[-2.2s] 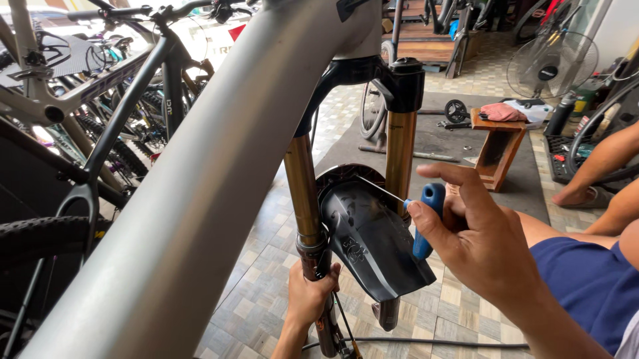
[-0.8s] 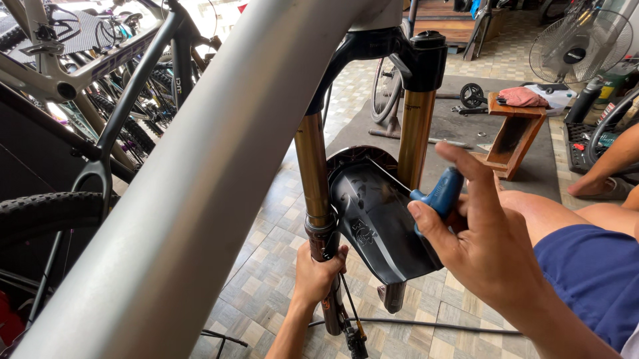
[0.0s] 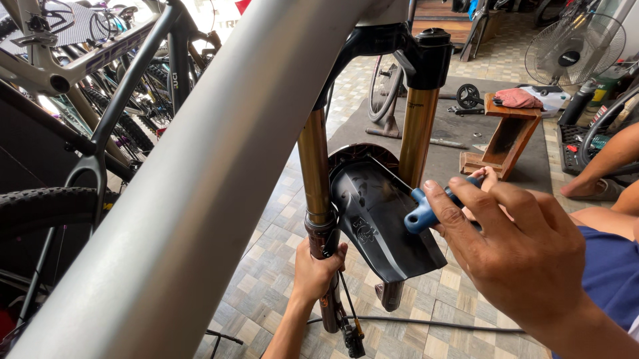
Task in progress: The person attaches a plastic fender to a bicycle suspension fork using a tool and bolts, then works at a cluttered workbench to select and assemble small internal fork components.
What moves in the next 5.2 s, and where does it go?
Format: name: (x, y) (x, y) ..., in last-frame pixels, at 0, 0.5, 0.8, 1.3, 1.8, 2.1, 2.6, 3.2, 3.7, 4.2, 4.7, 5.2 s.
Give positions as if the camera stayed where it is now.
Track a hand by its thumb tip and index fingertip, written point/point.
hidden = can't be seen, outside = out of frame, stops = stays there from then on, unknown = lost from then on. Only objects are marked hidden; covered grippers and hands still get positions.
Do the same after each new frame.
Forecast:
blue T-handle hex key: (429, 209) (426, 205) (430, 204) (432, 203) (437, 211) (424, 214) (410, 219) (411, 214) (382, 215) (400, 210) (411, 209) (414, 202)
right hand: (448, 214)/(430, 185) (419, 226)/(439, 188) (418, 224)/(444, 194) (417, 222)/(449, 194) (436, 224)/(446, 189) (435, 226)/(422, 196) (421, 227)/(402, 202) (421, 235)/(386, 210) (394, 232)/(383, 187) (423, 246)/(389, 197) (397, 227)/(417, 168) (437, 232)/(395, 199)

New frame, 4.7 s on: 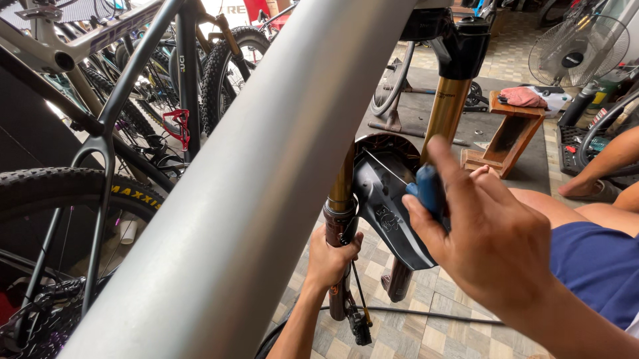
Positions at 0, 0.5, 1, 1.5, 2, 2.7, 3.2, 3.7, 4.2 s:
blue T-handle hex key: (427, 187) (432, 180) (430, 172) (395, 190) (421, 170) (407, 219) (406, 209) (426, 191) (432, 189)
right hand: (413, 206)/(435, 147) (453, 209)/(415, 176) (412, 194)/(437, 162) (429, 216)/(388, 181) (447, 202)/(401, 175) (441, 204)/(412, 174) (447, 202)/(420, 171) (413, 216)/(426, 158) (406, 212)/(427, 143)

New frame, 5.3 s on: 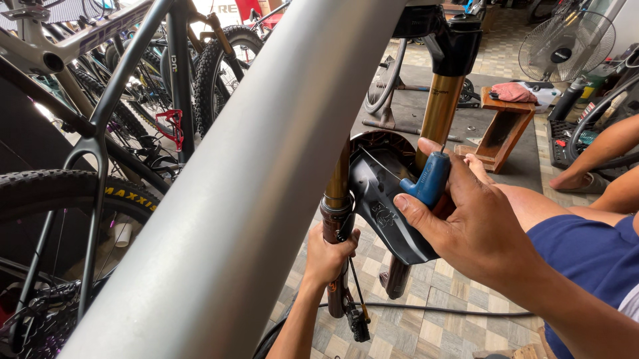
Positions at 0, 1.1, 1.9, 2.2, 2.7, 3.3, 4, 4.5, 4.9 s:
blue T-handle hex key: (428, 182) (426, 178) (526, 283) (462, 282) (378, 275) (397, 324) hidden hidden hidden
gold suspension fork with black fender: (379, 173) (385, 169) (369, 160) (368, 161) (360, 163) (354, 165) (297, 186) (304, 181) (309, 182)
left hand: (359, 234)/(349, 237) (358, 229)/(349, 234) (337, 222)/(330, 215) (337, 224)/(334, 217) (337, 223)/(333, 215) (330, 223)/(328, 215) (315, 229)/(311, 219) (313, 229)/(311, 226) (312, 231)/(313, 228)
right hand: (404, 205)/(425, 142) (400, 202)/(418, 144) (516, 289)/(512, 275) (420, 263)/(425, 232) (352, 245)/(357, 230) (359, 296)/(364, 270) outside/(322, 350) outside/(313, 358) outside

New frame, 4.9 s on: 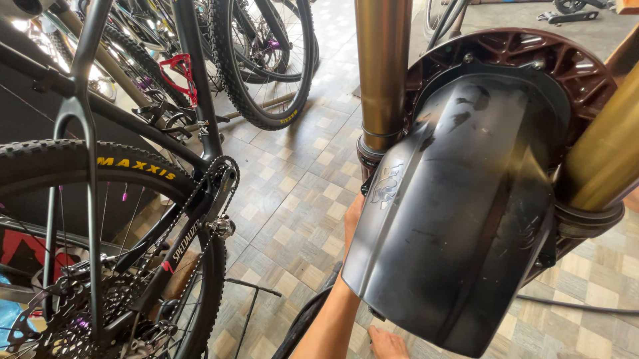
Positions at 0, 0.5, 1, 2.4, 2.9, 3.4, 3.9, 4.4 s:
gold suspension fork with black fender: (477, 148) (488, 137) (488, 93) hidden hidden hidden hidden hidden
left hand: (387, 198)/(387, 193) (393, 203)/(393, 194) (407, 204)/(408, 195) (545, 173)/(542, 170) unknown
right hand: (369, 346)/(370, 332) (368, 333)/(369, 327) (448, 208)/(444, 221) outside outside unknown

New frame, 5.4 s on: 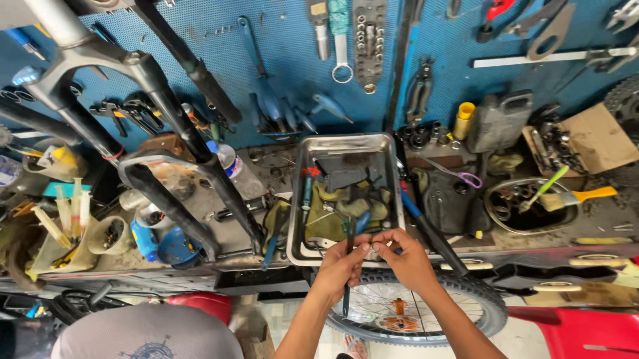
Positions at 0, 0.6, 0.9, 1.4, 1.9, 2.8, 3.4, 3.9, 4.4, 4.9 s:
blue T-handle hex key: (361, 223) (361, 223) (361, 223) (361, 223) (361, 223) (361, 223) (361, 223) (355, 222) (356, 222) (346, 227)
flat cone wrench with blue handle: (348, 264) (271, 238) (269, 218) (282, 214) (259, 229) stops
small blue T-handle hex key: (256, 110) (256, 110) (256, 110) (256, 110) (256, 110) (234, 125) (230, 109) (220, 125) (220, 119) hidden
left hand: (366, 245)/(370, 243) (270, 232)/(279, 230) (269, 224)/(271, 211) (284, 214)/(276, 200) (315, 221)/(311, 203) (248, 124)/(249, 123) (240, 119)/(242, 117) (241, 119)/(244, 119) (244, 121)/(244, 119) (250, 122)/(246, 125)
right hand: (376, 247)/(377, 241) (313, 222)/(313, 219) (325, 211)/(323, 195) (329, 208)/(318, 193) (310, 196)/(305, 184) (379, 227)/(372, 216) (396, 241)/(394, 232) (365, 232)/(345, 221) (367, 230)/(343, 214) (354, 226)/(338, 215)

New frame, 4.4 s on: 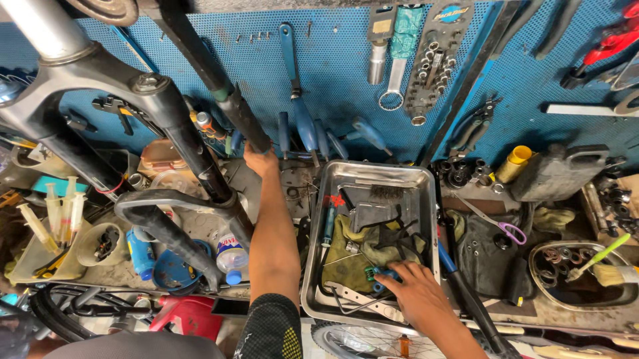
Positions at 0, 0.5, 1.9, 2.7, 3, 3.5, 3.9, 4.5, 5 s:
blue T-handle hex key: (384, 277) (373, 284) hidden hidden hidden hidden hidden hidden hidden
crumpled olive green rag: (387, 242) (387, 242) (387, 242) (387, 242) (377, 246) (374, 192) (365, 206) stops
left hand: (263, 142)/(264, 140) (270, 143)/(265, 146) (265, 133)/(261, 139) (327, 262)/(327, 256) (368, 297)/(367, 290) (363, 311)/(359, 299) (365, 320)/(357, 304) outside outside
right hand: (403, 298)/(375, 274) (388, 294)/(369, 277) (432, 281)/(421, 268) (405, 281)/(398, 269) (371, 282)/(367, 251) (396, 212)/(408, 190) (420, 344)/outside outside outside

